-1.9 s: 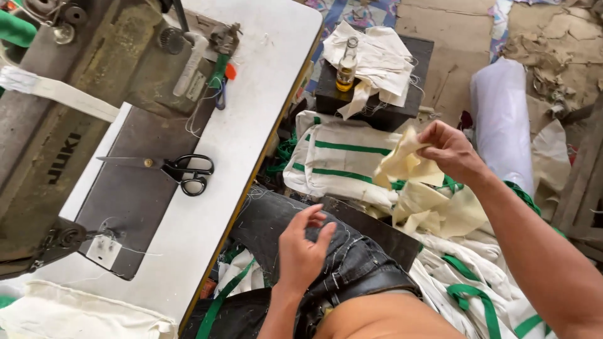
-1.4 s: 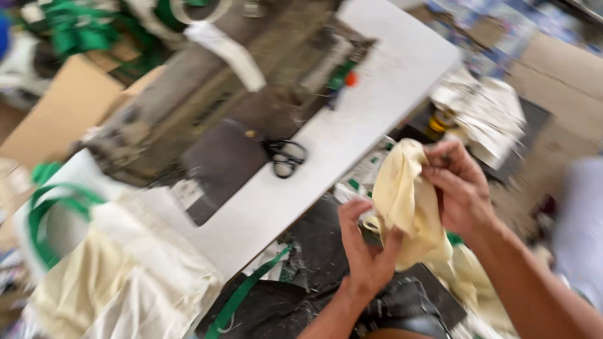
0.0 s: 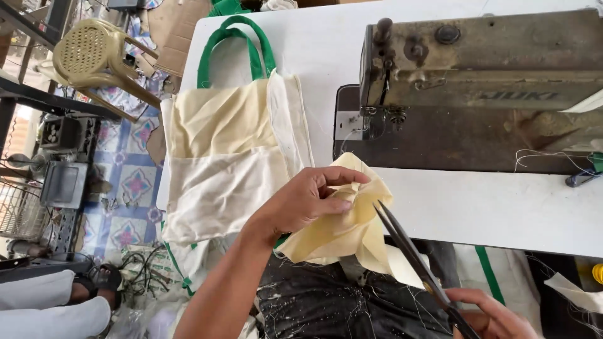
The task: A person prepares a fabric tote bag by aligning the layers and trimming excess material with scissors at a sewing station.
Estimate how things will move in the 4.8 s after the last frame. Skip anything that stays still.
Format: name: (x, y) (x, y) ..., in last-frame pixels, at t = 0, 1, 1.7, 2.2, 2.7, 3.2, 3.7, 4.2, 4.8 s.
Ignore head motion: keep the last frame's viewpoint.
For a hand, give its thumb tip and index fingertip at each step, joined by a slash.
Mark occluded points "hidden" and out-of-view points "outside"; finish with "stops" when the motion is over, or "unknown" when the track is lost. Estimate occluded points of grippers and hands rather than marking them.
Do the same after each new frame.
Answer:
cream fabric strip: (347, 221) (343, 230) (360, 249) (363, 270) (361, 194) (338, 189) (333, 161) (329, 219) (332, 221)
black-handled scissors: (433, 285) (450, 262) (490, 170) stops
cream and white tote bag with green handles: (236, 155) (236, 155) (236, 155) (236, 155) (236, 155) (236, 155) (236, 155) (225, 212) (229, 209)
left hand: (352, 204)/(369, 185) (351, 250)/(376, 206) (384, 286)/(388, 263) (278, 313)/(287, 300) (310, 59)/(319, 61) (316, 56)/(314, 65) (349, 103)/(334, 73) (355, 192)/(344, 144) (360, 204)/(355, 153)
right hand: (461, 327)/(444, 290) (464, 306)/(470, 286) (382, 290)/(362, 264) unknown

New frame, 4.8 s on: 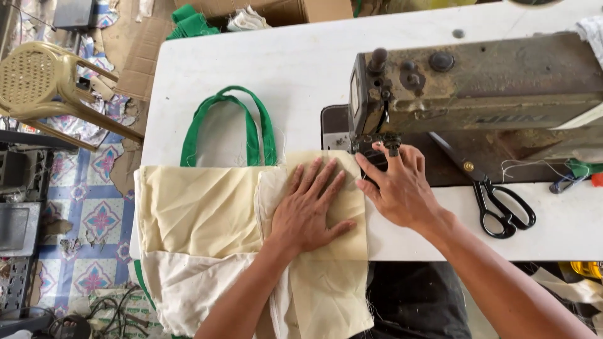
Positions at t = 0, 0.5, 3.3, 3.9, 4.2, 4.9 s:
cream fabric strip: (330, 252) (330, 252) (330, 252) (360, 195) hidden hidden
cream and white tote bag with green handles: (215, 252) (215, 252) (267, 257) (283, 241) (283, 251) (296, 258)
left hand: (357, 227)/(345, 173) (357, 217)/(345, 165) (300, 140)/(308, 137) (343, 154)/(328, 156) (339, 162)/(333, 164) (334, 179)/(324, 170)
right hand: (359, 182)/(359, 159) (358, 172)/(370, 145) (354, 333)/(337, 334) (364, 279)/(364, 282) (360, 288)/(368, 293) unknown

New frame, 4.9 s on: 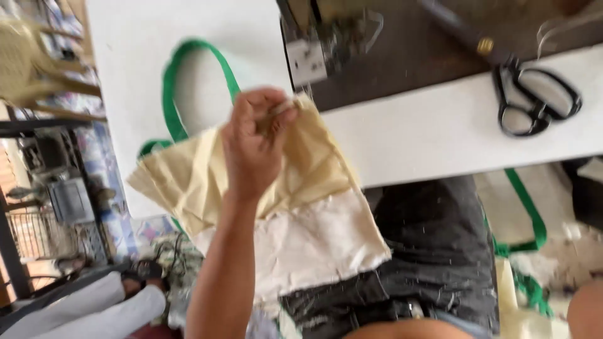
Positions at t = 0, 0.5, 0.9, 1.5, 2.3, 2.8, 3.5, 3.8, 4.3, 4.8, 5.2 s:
cream fabric strip: hidden hidden hidden hidden (358, 167) (363, 186) (362, 184) (362, 183) hidden hidden hidden
left hand: (293, 112)/(278, 103) (315, 107)/(301, 89) (319, 101)/(318, 90) (318, 88)/(317, 91) (301, 103)/(300, 107) (303, 101)/(307, 103) (314, 90)/(311, 104) (312, 88)/(316, 93) (315, 85)/(320, 88) (332, 74)/(332, 72) (330, 79)/(334, 75)

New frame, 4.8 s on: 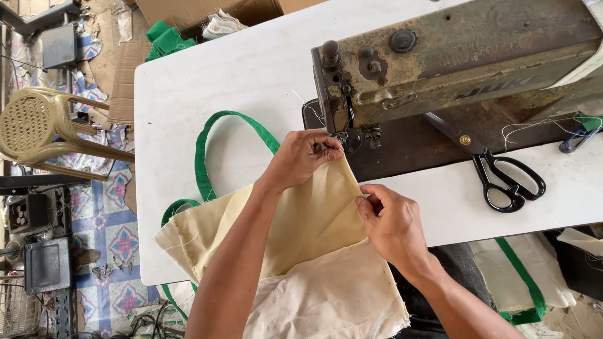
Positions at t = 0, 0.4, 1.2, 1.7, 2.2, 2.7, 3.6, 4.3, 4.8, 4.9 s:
right hand: (361, 202)/(360, 196) (361, 201)/(360, 193) (364, 200)/(361, 193) (365, 202)/(363, 192) (368, 204)/(365, 194) (363, 210)/(362, 198) (372, 196)/(363, 189) (372, 207)/(371, 195) stops

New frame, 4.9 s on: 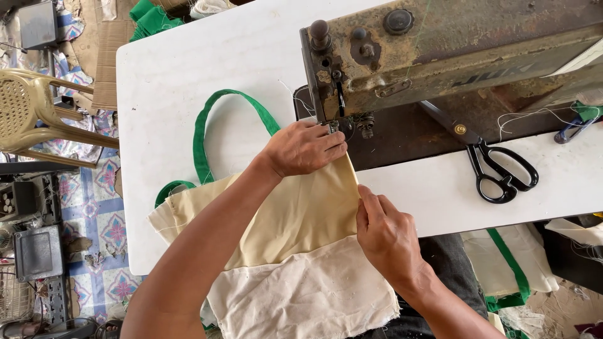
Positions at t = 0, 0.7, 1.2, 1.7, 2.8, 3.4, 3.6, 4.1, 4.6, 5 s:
cream and white tote bag with green handles: (285, 253) (282, 254) (285, 254) (286, 256) (286, 256) (290, 254) (282, 258) (253, 232) (254, 225) (257, 225)
left hand: (341, 142)/(341, 143) (335, 142)/(327, 155) (340, 141)/(333, 151) (345, 147)/(341, 158) (349, 150)/(335, 165) (342, 192)/(351, 157) (341, 196)/(348, 158) (320, 182)/(335, 147) (321, 174)/(337, 139) (321, 174)/(337, 137)
right hand: (365, 202)/(362, 188) (362, 211)/(356, 185) (363, 208)/(359, 183) (364, 206)/(360, 188) (364, 210)/(364, 189) (357, 212)/(371, 202) (359, 220)/(371, 204) (325, 213)/(346, 197) (328, 207)/(347, 187) (383, 129)/(388, 115)

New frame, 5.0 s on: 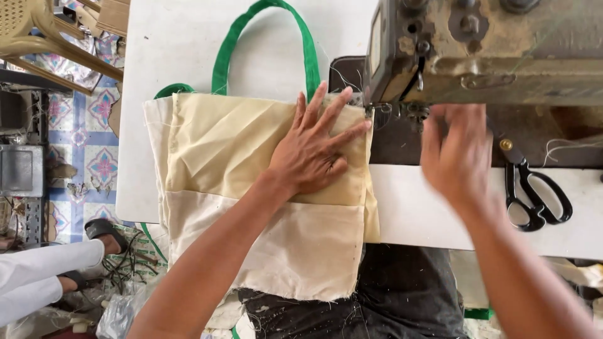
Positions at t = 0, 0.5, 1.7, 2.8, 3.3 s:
right hand: (424, 126)/(433, 112) (399, 66)/(390, 45) (591, 173)/outside outside (410, 108)/(408, 126)

